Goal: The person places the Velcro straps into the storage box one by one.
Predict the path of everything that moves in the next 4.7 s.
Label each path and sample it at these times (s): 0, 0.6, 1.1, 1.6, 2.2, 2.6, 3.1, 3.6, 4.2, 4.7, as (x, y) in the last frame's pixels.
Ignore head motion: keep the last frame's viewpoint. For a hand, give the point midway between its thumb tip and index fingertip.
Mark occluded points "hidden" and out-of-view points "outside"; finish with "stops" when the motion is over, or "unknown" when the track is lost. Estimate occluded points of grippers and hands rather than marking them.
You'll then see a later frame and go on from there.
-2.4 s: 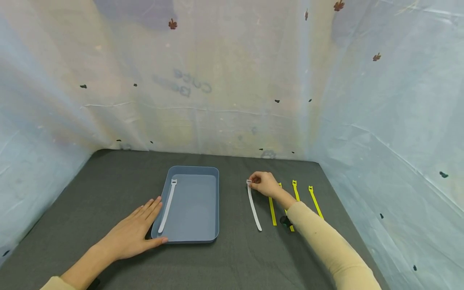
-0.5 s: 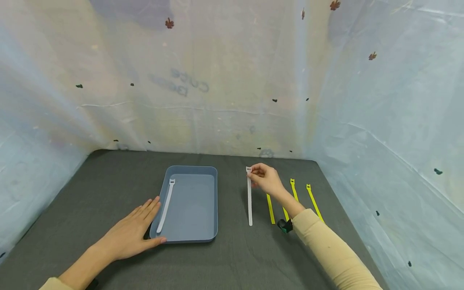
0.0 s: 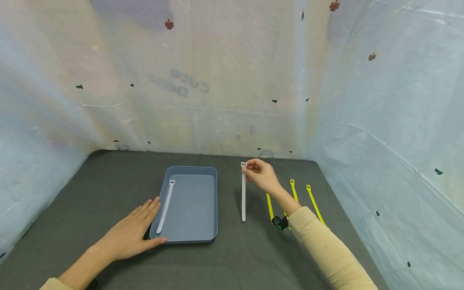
white Velcro strap: (244, 192) (233, 187) (221, 185) (211, 187) (196, 191) (187, 194) (180, 198) (177, 201) (174, 204) (173, 206)
right hand: (240, 169) (230, 164) (219, 161) (208, 163) (193, 166) (184, 169) (178, 173) (174, 176) (173, 179) (173, 182)

